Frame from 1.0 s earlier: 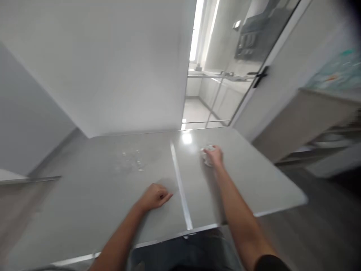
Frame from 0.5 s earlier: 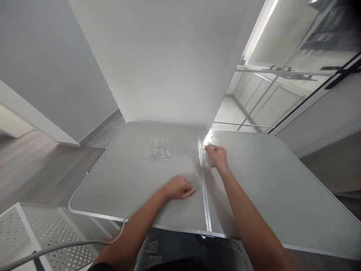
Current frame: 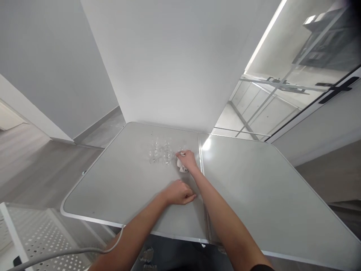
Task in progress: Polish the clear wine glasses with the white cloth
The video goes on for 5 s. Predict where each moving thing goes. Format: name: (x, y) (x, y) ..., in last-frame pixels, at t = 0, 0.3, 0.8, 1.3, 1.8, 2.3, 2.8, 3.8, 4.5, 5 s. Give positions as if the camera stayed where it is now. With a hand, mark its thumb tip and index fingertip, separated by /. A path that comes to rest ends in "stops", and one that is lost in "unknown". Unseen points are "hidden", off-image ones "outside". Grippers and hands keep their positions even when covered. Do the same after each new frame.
white cloth: (182, 165) (180, 165) (216, 184) (220, 185) (220, 184) (220, 184) (220, 184) (220, 183) (218, 173) (217, 160)
left hand: (194, 196)/(184, 199) (192, 194)/(183, 198) (213, 184)/(200, 182) (211, 180)/(196, 175) (212, 180)/(197, 174) (211, 180)/(197, 175) (212, 180)/(197, 175) (212, 180)/(198, 175) (213, 178)/(198, 174) (209, 166)/(197, 169)
right hand: (177, 154)/(178, 154) (174, 156)/(177, 153) (205, 175)/(209, 179) (211, 176)/(213, 180) (210, 176)/(212, 179) (211, 176)/(213, 179) (211, 176)/(212, 178) (210, 175)/(212, 178) (220, 159)/(216, 165) (212, 154)/(211, 150)

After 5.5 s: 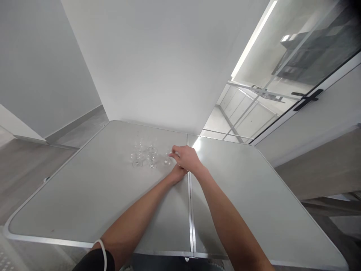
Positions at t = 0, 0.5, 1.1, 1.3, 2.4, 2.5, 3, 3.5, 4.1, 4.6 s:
white cloth: (205, 171) (206, 178) (198, 169) (195, 170) (210, 155) (210, 157) (202, 166) (205, 169) (205, 169) (204, 166)
clear wine glass: (168, 157) (192, 175) (183, 161) (178, 157) (194, 163) (197, 164) (199, 167) (200, 170) (201, 169) (200, 167)
left hand: (192, 168)/(189, 169) (188, 162)/(197, 174) (193, 165)/(187, 161) (189, 161)/(182, 157) (196, 170)/(195, 157) (197, 171)/(196, 158) (200, 178)/(201, 168) (196, 171)/(200, 170) (197, 175)/(199, 164) (197, 173)/(197, 162)
right hand: (171, 154)/(175, 156) (202, 168)/(200, 167) (201, 169)/(200, 157) (200, 173)/(195, 161) (217, 159)/(212, 158) (215, 159)/(212, 157) (207, 167)/(203, 153) (210, 170)/(202, 158) (209, 166)/(200, 157) (210, 165)/(205, 153)

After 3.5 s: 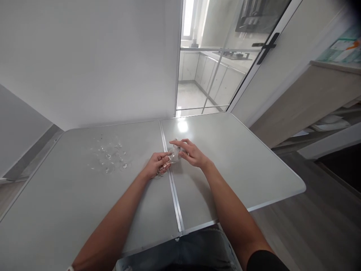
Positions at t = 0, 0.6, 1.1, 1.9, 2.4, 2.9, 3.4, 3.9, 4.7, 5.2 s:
white cloth: (175, 154) (175, 153) (174, 150) (174, 152) (177, 151) (177, 150) (178, 148) (177, 149) (168, 141) (174, 151)
clear wine glass: (171, 156) (172, 155) (171, 153) (171, 154) (172, 153) (172, 153) (172, 152) (172, 153) (165, 149) (172, 154)
left hand: (168, 158)/(175, 155) (172, 161)/(170, 149) (171, 160)/(169, 148) (170, 159)/(169, 149) (171, 159)/(165, 155) (171, 158)/(164, 154) (171, 158)/(164, 156) (172, 159)/(166, 157) (162, 150)/(158, 152) (173, 162)/(158, 166)
right hand: (179, 153)/(170, 143) (177, 149)/(168, 143) (178, 148)/(172, 136) (180, 143)/(168, 143) (183, 141)/(169, 139) (178, 150)/(170, 142) (178, 149)/(172, 142) (182, 145)/(175, 143) (167, 155)/(164, 139) (186, 137)/(170, 145)

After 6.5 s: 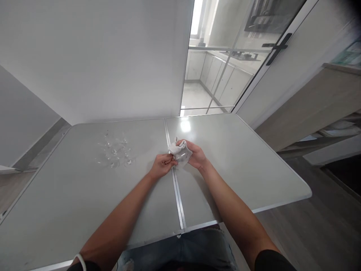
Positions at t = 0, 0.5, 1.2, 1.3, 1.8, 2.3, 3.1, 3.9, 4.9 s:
white cloth: (179, 150) (179, 138) (184, 156) (182, 156) (171, 148) (173, 147) (171, 158) (172, 161) (169, 151)
clear wine glass: (180, 154) (174, 147) (181, 155) (180, 154) (170, 145) (172, 142) (166, 146) stops
left hand: (178, 162)/(163, 164) (169, 148)/(160, 156) (177, 162)/(168, 169) (177, 160)/(164, 166) (169, 150)/(167, 155) (171, 152)/(174, 152) (164, 149)/(167, 139) (163, 150)/(165, 140) (166, 150)/(164, 139)
right hand: (185, 142)/(177, 145) (174, 146)/(173, 133) (181, 144)/(177, 149) (182, 141)/(175, 146) (171, 148)/(168, 143) (172, 148)/(173, 147) (169, 154)/(167, 155) (166, 157)/(167, 161) (167, 152)/(169, 155)

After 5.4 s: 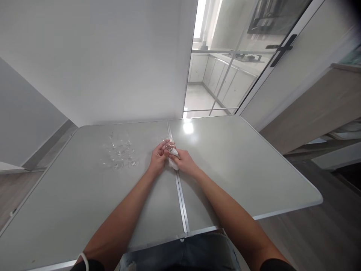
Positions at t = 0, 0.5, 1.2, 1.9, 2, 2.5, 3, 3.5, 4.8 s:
white cloth: (174, 159) (180, 166) (178, 165) (177, 164) (173, 160) (174, 163) (185, 151) (178, 157) (183, 151)
clear wine glass: (168, 147) (168, 150) (168, 149) (168, 148) (167, 146) (167, 146) (161, 144) (158, 146) (161, 150)
left hand: (169, 152)/(170, 142) (166, 157)/(173, 145) (166, 155)/(170, 143) (165, 154)/(170, 142) (167, 152)/(169, 141) (165, 153)/(170, 142) (162, 147)/(160, 138) (163, 147)/(155, 137) (172, 150)/(171, 150)
right hand: (170, 155)/(173, 159) (174, 154)/(173, 166) (174, 153)/(172, 163) (171, 155)/(170, 162) (169, 155)/(171, 159) (172, 153)/(173, 162) (186, 142)/(184, 149) (173, 151)/(174, 152) (186, 148)/(181, 140)

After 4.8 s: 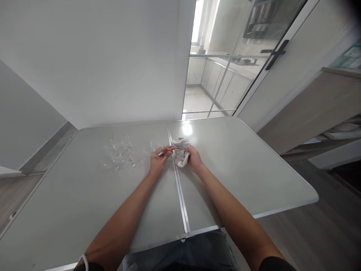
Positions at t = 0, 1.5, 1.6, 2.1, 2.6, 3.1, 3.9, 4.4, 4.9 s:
white cloth: (182, 152) (174, 146) (172, 146) (170, 154) (172, 150) (172, 158) (178, 170) (180, 162) (194, 156)
clear wine glass: (161, 151) (156, 153) (157, 153) (152, 151) (158, 152) (156, 149) (169, 152) (181, 146) (197, 141)
left hand: (172, 151)/(170, 151) (171, 151)/(170, 150) (171, 152)/(170, 151) (167, 149)/(166, 149) (170, 151)/(169, 152) (167, 149)/(167, 150) (175, 153)/(174, 149) (176, 154)/(174, 144) (171, 150)/(169, 148)
right hand: (185, 149)/(180, 142) (174, 156)/(172, 147) (174, 154)/(171, 148) (173, 153)/(170, 149) (176, 152)/(173, 148) (176, 153)/(174, 153) (173, 156)/(173, 155) (181, 150)/(180, 147) (196, 144)/(196, 145)

